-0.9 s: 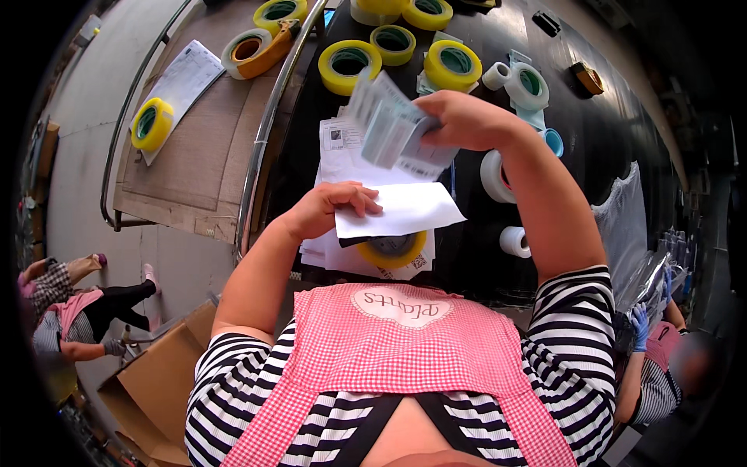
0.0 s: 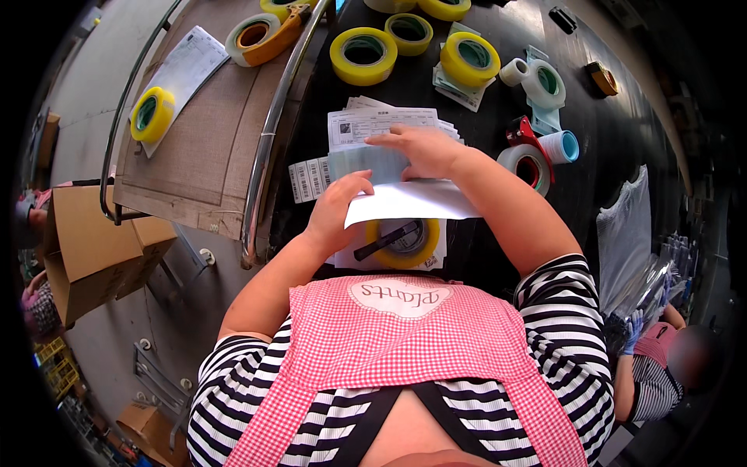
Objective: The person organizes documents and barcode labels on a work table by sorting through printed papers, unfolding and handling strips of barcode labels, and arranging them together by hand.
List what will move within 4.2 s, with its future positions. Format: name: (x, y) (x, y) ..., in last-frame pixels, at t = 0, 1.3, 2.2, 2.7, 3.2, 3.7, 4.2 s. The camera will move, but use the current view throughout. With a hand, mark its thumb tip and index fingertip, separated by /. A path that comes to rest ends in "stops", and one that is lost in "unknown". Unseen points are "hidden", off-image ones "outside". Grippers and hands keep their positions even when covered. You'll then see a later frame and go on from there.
white printed paper sheet: (409, 204) (393, 164) (425, 229) stops
blue-backed barcode label strip: (364, 167) (460, 179) (466, 187) stops
left hand: (371, 205)/(370, 194) (348, 169)/(342, 139) (481, 326)/(512, 316) (508, 404)/(525, 395) (500, 412)/(515, 402) (490, 393)/(509, 378) (346, 150)/(328, 122)
right hand: (410, 174)/(379, 141) (467, 176)/(465, 157) (451, 352)/(455, 345) (478, 399)/(482, 394) (440, 404)/(441, 401) (475, 393)/(477, 390) (494, 359)/(498, 353)

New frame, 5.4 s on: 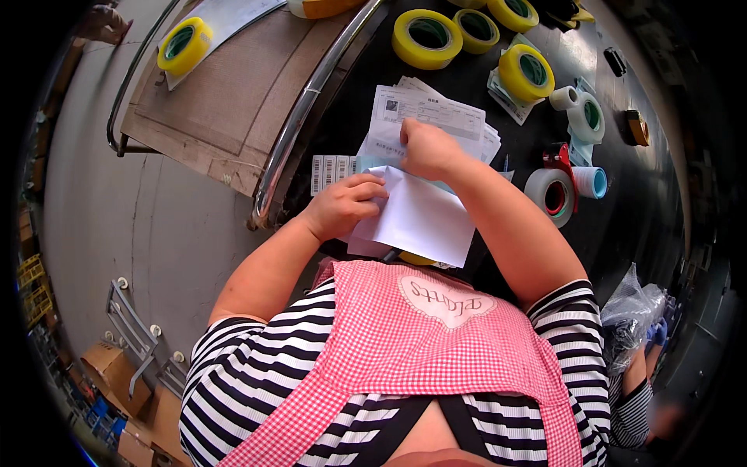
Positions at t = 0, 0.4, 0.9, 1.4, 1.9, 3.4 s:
white printed paper sheet: (414, 216) (421, 217) (422, 205) (437, 164) (435, 199) (432, 202)
small white printed label slip: (385, 145) (403, 136) (396, 147) (408, 144) (421, 143) (421, 143)
left hand: (368, 209)/(368, 212) (369, 209)/(368, 212) (371, 197)/(373, 201) (382, 140)/(381, 135) (385, 168)/(385, 164) (371, 172)/(379, 170)
right hand: (413, 152)/(406, 140) (417, 129)/(412, 129) (423, 148)/(405, 142) (542, 200)/(538, 189) (484, 328)/(485, 322) (452, 332)/(453, 328)

